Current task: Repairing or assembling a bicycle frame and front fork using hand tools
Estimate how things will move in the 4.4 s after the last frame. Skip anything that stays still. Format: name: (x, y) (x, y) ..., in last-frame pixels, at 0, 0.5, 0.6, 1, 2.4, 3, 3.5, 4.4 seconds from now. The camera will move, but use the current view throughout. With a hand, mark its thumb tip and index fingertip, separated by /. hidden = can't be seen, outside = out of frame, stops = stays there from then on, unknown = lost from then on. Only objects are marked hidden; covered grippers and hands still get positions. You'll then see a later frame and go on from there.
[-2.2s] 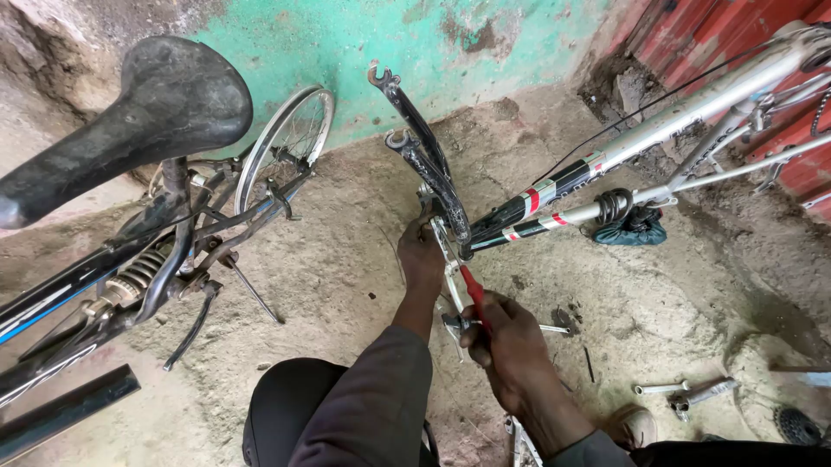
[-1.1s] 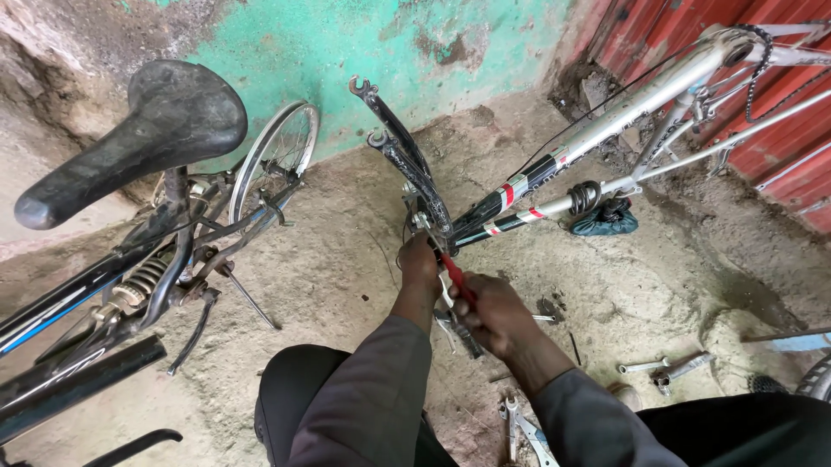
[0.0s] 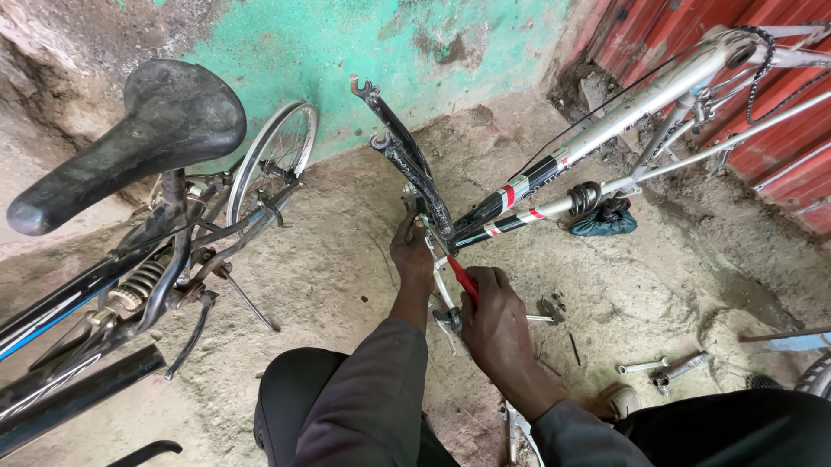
silver and black bicycle frame with fork: (526, 183) (527, 180) (526, 181) (525, 181) (531, 180) (525, 177) (525, 189) (519, 218)
red-handled screwdriver: (457, 270) (457, 268) (458, 269) (457, 269) (449, 259) (450, 257) (460, 296) (675, 392)
left hand: (420, 219)/(416, 204) (419, 219)/(416, 203) (420, 218)/(418, 203) (420, 218)/(420, 204) (428, 222)/(426, 211) (420, 213)/(420, 208) (416, 221)/(416, 217) (604, 350)/(604, 356)
right hand: (467, 294)/(467, 274) (468, 295)/(468, 273) (468, 295)/(468, 274) (468, 296)/(467, 277) (446, 294)/(461, 273) (464, 284)/(462, 271) (469, 307)/(464, 305) (661, 401)/(660, 412)

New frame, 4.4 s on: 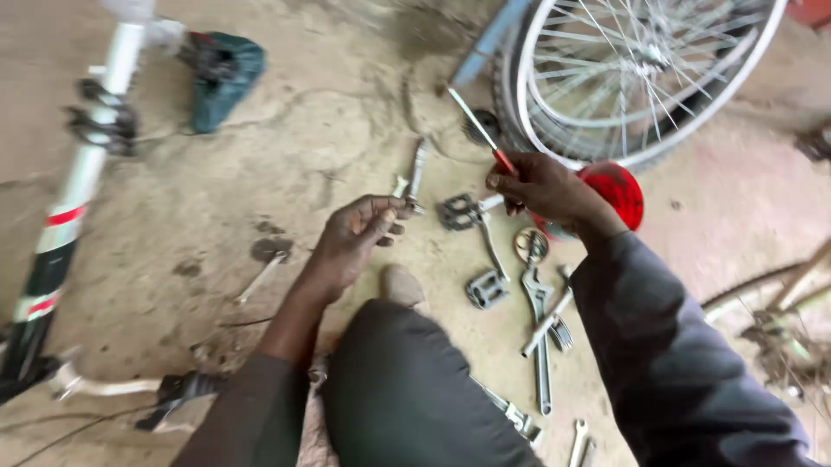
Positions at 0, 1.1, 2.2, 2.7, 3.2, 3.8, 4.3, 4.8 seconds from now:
silver and black bicycle frame with fork: (65, 221) (65, 221) (65, 221) outside (27, 90) outside outside outside
red-handled screwdriver: (497, 153) (628, 252) (305, 272) (151, 253) outside outside outside (236, 257)
folding hex key set: hidden hidden (276, 268) (159, 206) outside outside outside (243, 184)
small metal bolt: (413, 205) (494, 146) hidden hidden hidden hidden hidden hidden
left hand: (392, 210)/(403, 202) (493, 131)/(500, 131) outside outside outside outside outside outside
right hand: (491, 183)/(500, 191) (610, 265)/(625, 262) (266, 276)/(280, 264) (99, 131)/(103, 171) outside outside outside (207, 230)/(131, 136)

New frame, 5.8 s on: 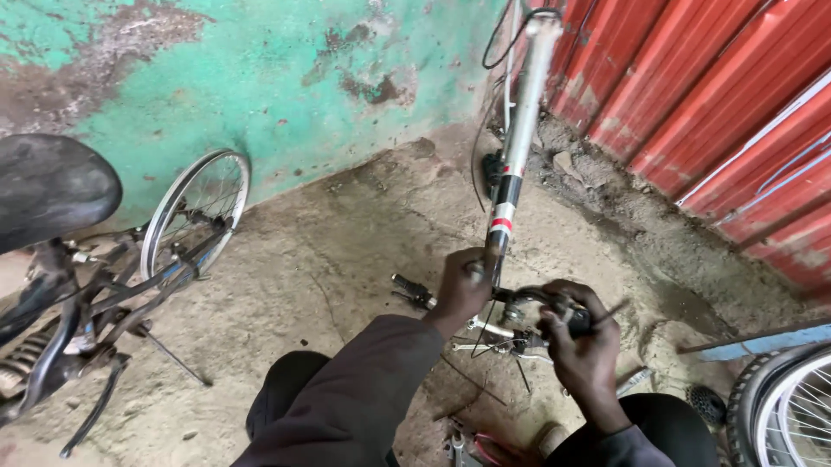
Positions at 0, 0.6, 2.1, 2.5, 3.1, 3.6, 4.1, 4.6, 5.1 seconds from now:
silver and black bicycle frame with fork: (508, 195) (520, 210) (520, 210) (520, 210) (520, 210) (504, 206) stops
red-handled screwdriver: (600, 322) (559, 428) (457, 425) (474, 439) stops
folding hex key set: (571, 318) (568, 384) (557, 337) (540, 353) (520, 362) stops
left hand: (495, 250)/(493, 273) (482, 319)/(451, 301) (457, 380)/(453, 391) (492, 343)/(498, 351) (497, 342)/(497, 338) (481, 333)/(479, 321) (491, 326)/(487, 320) (496, 317)/(492, 307) (495, 317)/(484, 312)
right hand: (542, 310)/(551, 290) (558, 359)/(555, 368) (555, 324)/(551, 316) (542, 335)/(531, 326) (511, 346)/(505, 331) (516, 350)/(513, 344) (528, 344)/(527, 340) (524, 342)/(525, 338) (524, 340)/(520, 335)

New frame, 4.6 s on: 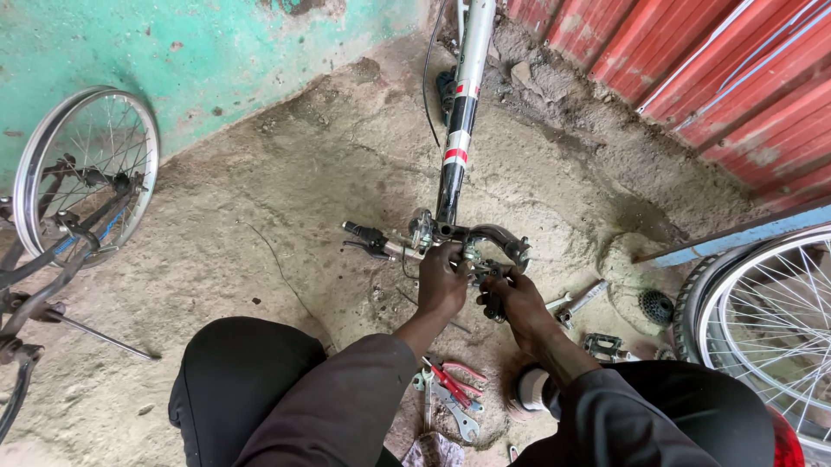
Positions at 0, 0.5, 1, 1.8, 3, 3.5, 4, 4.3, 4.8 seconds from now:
folding hex key set: (493, 296) (490, 296) (492, 297) (497, 299) (486, 334) (484, 315) (470, 322) (468, 320) (467, 308)
left hand: (460, 256)/(456, 246) (459, 256)/(447, 253) (475, 256)/(454, 255) (475, 257)/(459, 251) (458, 290)/(463, 290) (454, 301)/(458, 296) (449, 300)/(451, 296) (453, 291)/(453, 292) (470, 279)/(466, 282)
right hand: (489, 280)/(491, 276) (490, 279)/(486, 273) (491, 281)/(491, 274) (492, 278)/(494, 275) (496, 310)/(477, 296) (478, 309)/(474, 314) (454, 332)/(453, 329) (443, 328)/(452, 307) (454, 321)/(467, 295)

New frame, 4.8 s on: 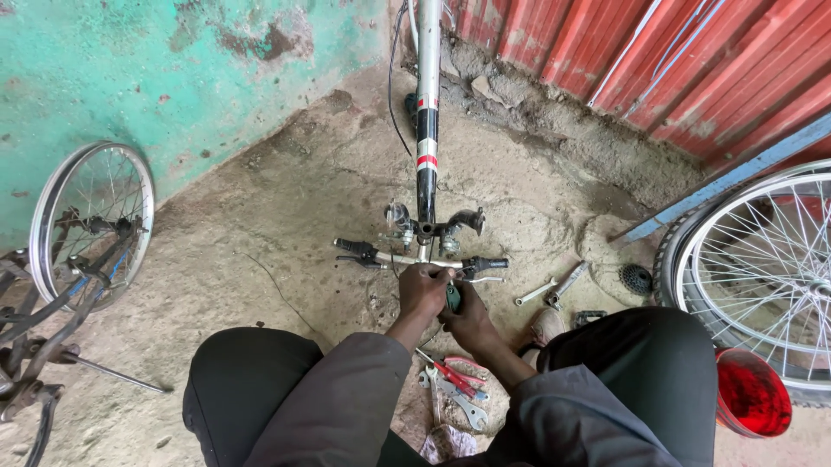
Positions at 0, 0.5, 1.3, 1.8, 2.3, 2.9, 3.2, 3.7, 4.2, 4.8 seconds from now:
folding hex key set: (452, 297) (446, 308) (446, 301) (475, 288) (490, 265) (486, 273) (487, 271) (491, 266) (484, 281) (480, 273)
left hand: (451, 271)/(448, 275) (438, 263)/(449, 274) (441, 260)/(442, 269) (429, 257)/(433, 266) (483, 276)/(470, 257) (456, 253)/(455, 258) (454, 252)/(454, 258) (463, 264)/(463, 263) (469, 283)/(464, 280) (424, 248)/(430, 248)
right hand: (440, 310)/(451, 286) (446, 282)/(444, 289) (450, 278)/(443, 283) (470, 263)/(465, 269) (495, 239)/(479, 241) (499, 256)/(484, 254) (490, 244)/(471, 242) (478, 252)/(477, 251) (478, 250)/(473, 262) (474, 248)/(471, 256)

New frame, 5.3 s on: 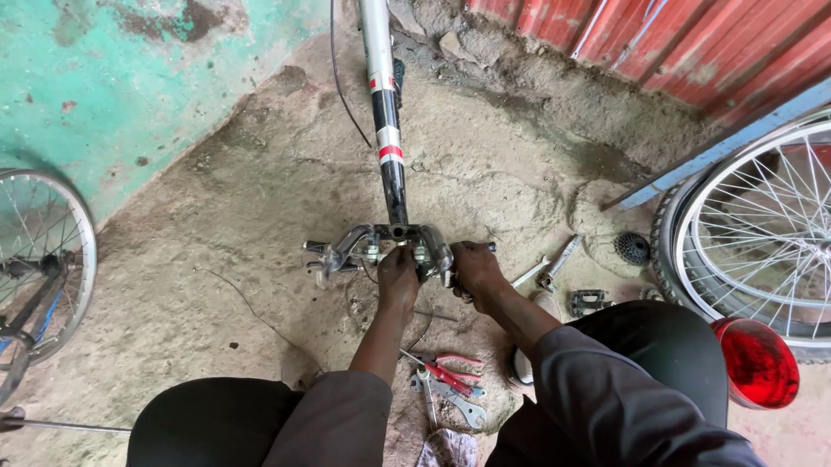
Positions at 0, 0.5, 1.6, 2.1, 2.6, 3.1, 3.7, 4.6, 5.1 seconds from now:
left hand: (406, 249)/(412, 245) (409, 245)/(417, 240) (416, 247)/(420, 244) (412, 250)/(416, 243) (424, 255)/(422, 242) (425, 257)/(420, 240) (423, 258)/(420, 240) (417, 263)/(418, 241) (416, 262)/(419, 241)
right hand: (452, 248)/(446, 260) (455, 240)/(442, 259) (456, 258)/(465, 272) (448, 256)/(458, 269) (441, 244)/(460, 272) (440, 252)/(433, 235) (438, 261)/(429, 252) (428, 259)/(435, 253) (429, 257)/(426, 233)

